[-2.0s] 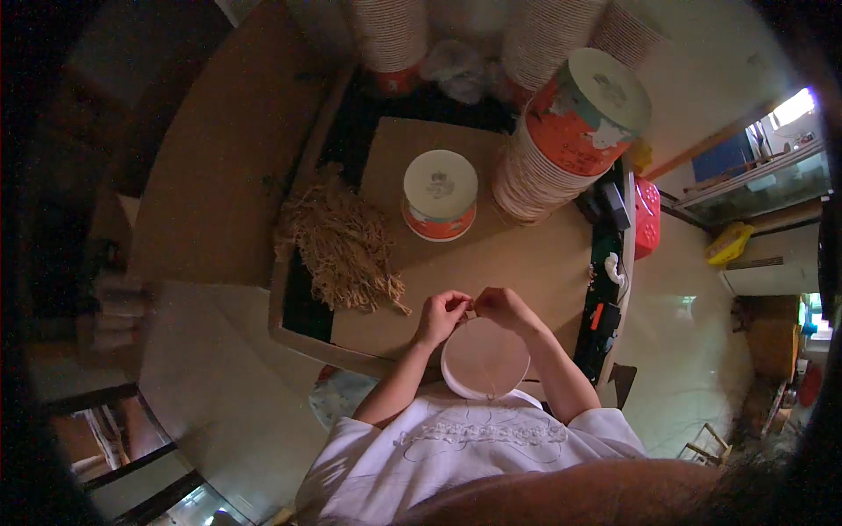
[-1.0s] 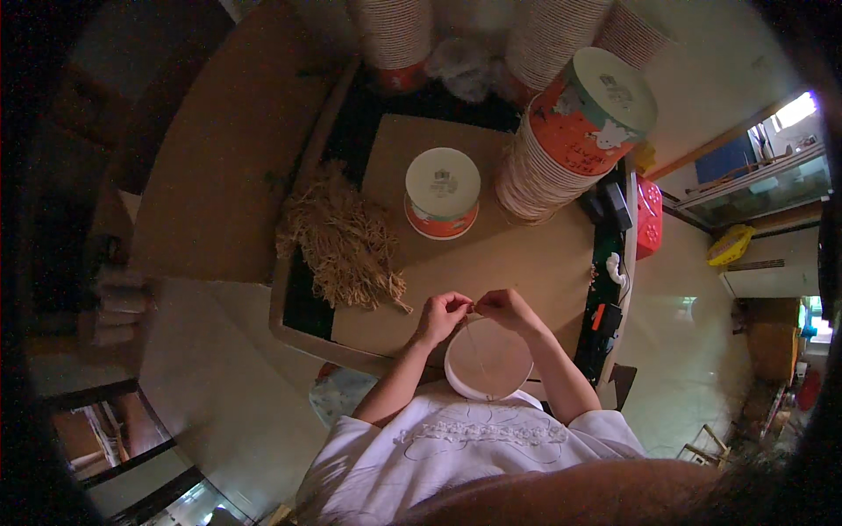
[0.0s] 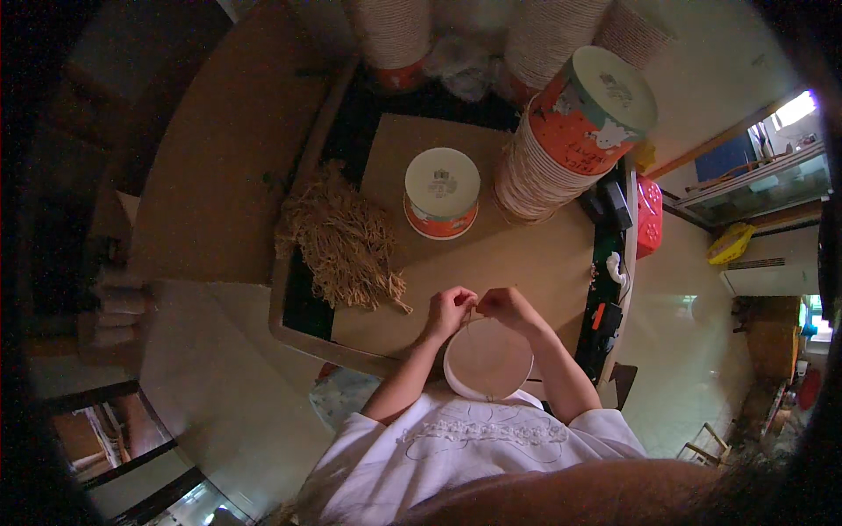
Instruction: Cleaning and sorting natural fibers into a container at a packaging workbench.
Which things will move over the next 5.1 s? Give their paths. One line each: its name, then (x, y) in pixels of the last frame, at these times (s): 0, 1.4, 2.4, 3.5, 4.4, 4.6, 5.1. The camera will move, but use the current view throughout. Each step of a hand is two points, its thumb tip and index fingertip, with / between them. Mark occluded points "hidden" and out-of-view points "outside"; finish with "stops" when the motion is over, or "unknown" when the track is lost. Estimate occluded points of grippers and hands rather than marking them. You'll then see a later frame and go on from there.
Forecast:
orange and green printed paper bucket: (488, 359) (482, 358) (486, 359) (489, 359) (482, 357) (469, 353) (482, 346)
piece of brown twine: (471, 322) (480, 319) (475, 315) (487, 311) (480, 309) hidden hidden
left hand: (472, 297)/(472, 296) (484, 300)/(487, 302) (478, 297)/(476, 299) (476, 309)/(472, 302) (461, 298)/(460, 294) (455, 307)/(456, 304) (478, 339)/(490, 333)
right hand: (482, 307)/(482, 311) (492, 308)/(491, 311) (489, 305)/(490, 313) (515, 318)/(517, 320) (509, 321)/(508, 323) (503, 321)/(502, 325) (506, 315)/(503, 308)

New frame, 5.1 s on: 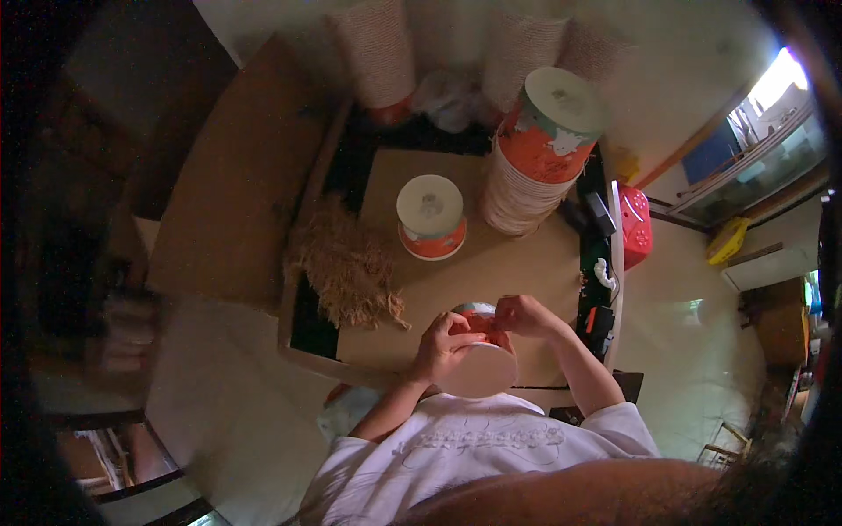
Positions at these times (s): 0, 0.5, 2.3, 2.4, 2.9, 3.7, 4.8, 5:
orange and green printed paper bucket: (476, 352) (504, 332) (543, 247) (577, 228) (589, 81) (567, 111) (555, 125) (558, 125)
left hand: (471, 345)/(481, 336) (485, 360)/(503, 350) (522, 316)/(523, 306) (541, 326)/(542, 305) (612, 171)/(604, 145) (526, 161)/(530, 158) (545, 209)/(549, 208) (514, 235)/(518, 235)
right hand: (498, 323)/(494, 317) (538, 304)/(529, 283) (580, 292)/(587, 283) (610, 286)/(624, 278) (620, 103)/(621, 92) (582, 116)/(579, 99) (560, 131)/(554, 115) (563, 175)/(561, 161)

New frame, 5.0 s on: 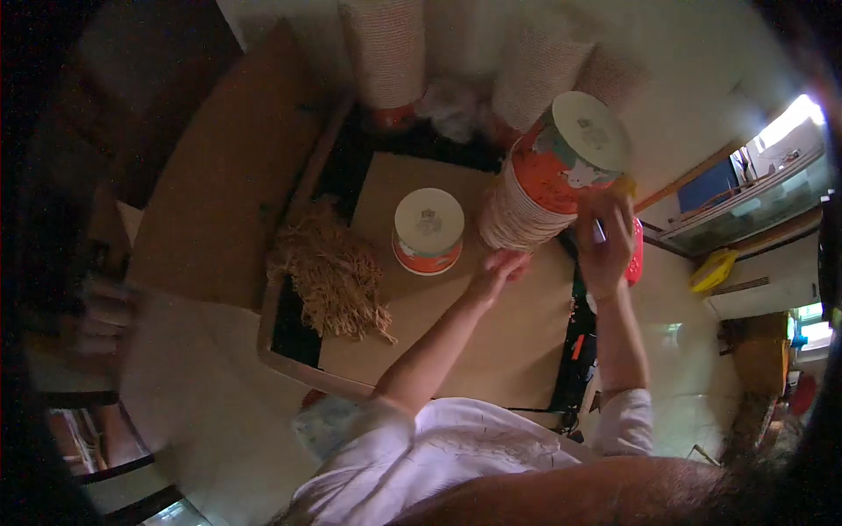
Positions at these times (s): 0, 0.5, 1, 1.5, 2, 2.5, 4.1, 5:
orange and green printed paper bucket: (428, 229) (429, 234) (411, 238) (421, 238) (423, 236) (426, 236) (499, 316) (499, 316)
left hand: (514, 258)/(518, 258) (382, 231)/(383, 234) (389, 240)/(387, 230) (384, 229)/(387, 229) (390, 230)/(387, 227) (398, 242)/(395, 232) (462, 428)/(466, 420) (467, 365)/(466, 366)
right hand: (578, 210)/(579, 196) (483, 240)/(473, 232) (440, 366)/(433, 346) (547, 320)/(562, 299) (475, 254)/(467, 253) (472, 243)/(467, 249) (458, 409)/(448, 399) (478, 372)/(479, 369)

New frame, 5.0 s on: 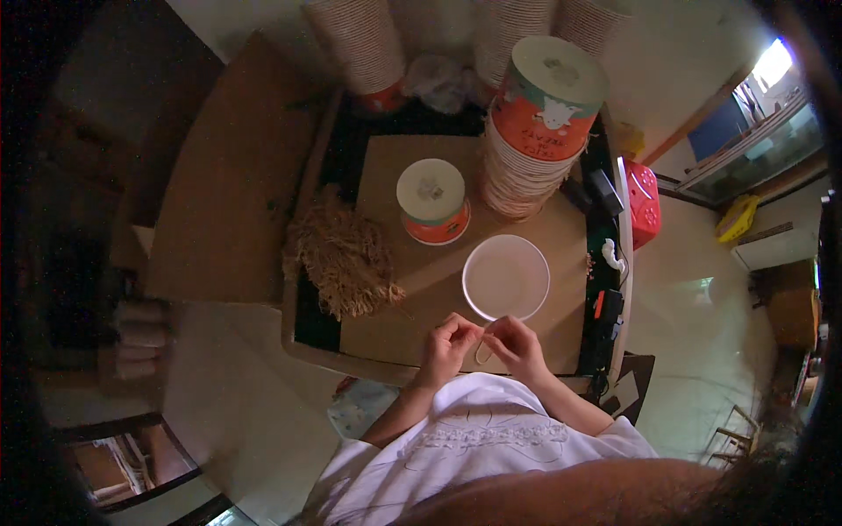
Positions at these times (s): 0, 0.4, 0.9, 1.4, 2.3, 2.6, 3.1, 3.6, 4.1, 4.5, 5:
orange and green printed paper bucket: (505, 279) (505, 279) (505, 279) (500, 282) (501, 311) stops
piece of brown twine: (480, 351) (482, 347) (486, 346) (478, 328) (466, 300) (466, 301) (472, 304) (474, 304) (468, 314) (466, 305) (466, 304)
left hand: (477, 332)/(476, 333) (476, 318)/(472, 326) (484, 326)/(482, 326) (465, 296)/(453, 280) (448, 304)/(456, 290) (449, 305)/(457, 293) (455, 299)/(455, 298) (459, 303)/(463, 300) (465, 313)/(462, 316) (454, 308)/(455, 306) (452, 308)/(454, 296)
right hand: (489, 338)/(489, 335) (485, 327)/(487, 324) (496, 330)/(496, 328) (628, 284)/(629, 283) (468, 304)/(469, 305) (467, 304)/(467, 302) (487, 303)/(487, 300) (490, 308)/(490, 304) (476, 317)/(476, 318) (472, 308)/(472, 309) (473, 305)/(475, 306)

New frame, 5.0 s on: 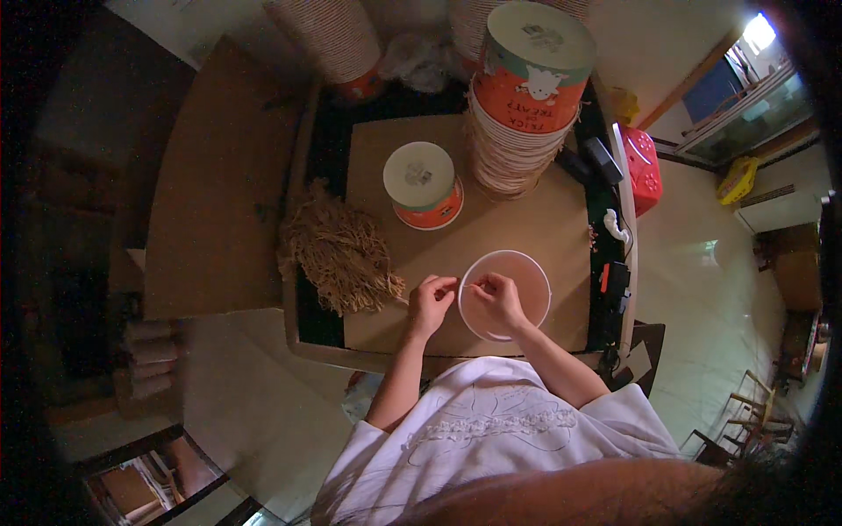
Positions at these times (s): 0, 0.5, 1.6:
orange and green printed paper bucket: (504, 296) (504, 295) (501, 328)
left hand: (452, 293)/(454, 281) (453, 285)/(451, 286) (475, 286)/(474, 282)
right hand: (474, 288)/(477, 289) (473, 293)/(473, 288) (494, 276)/(492, 276)

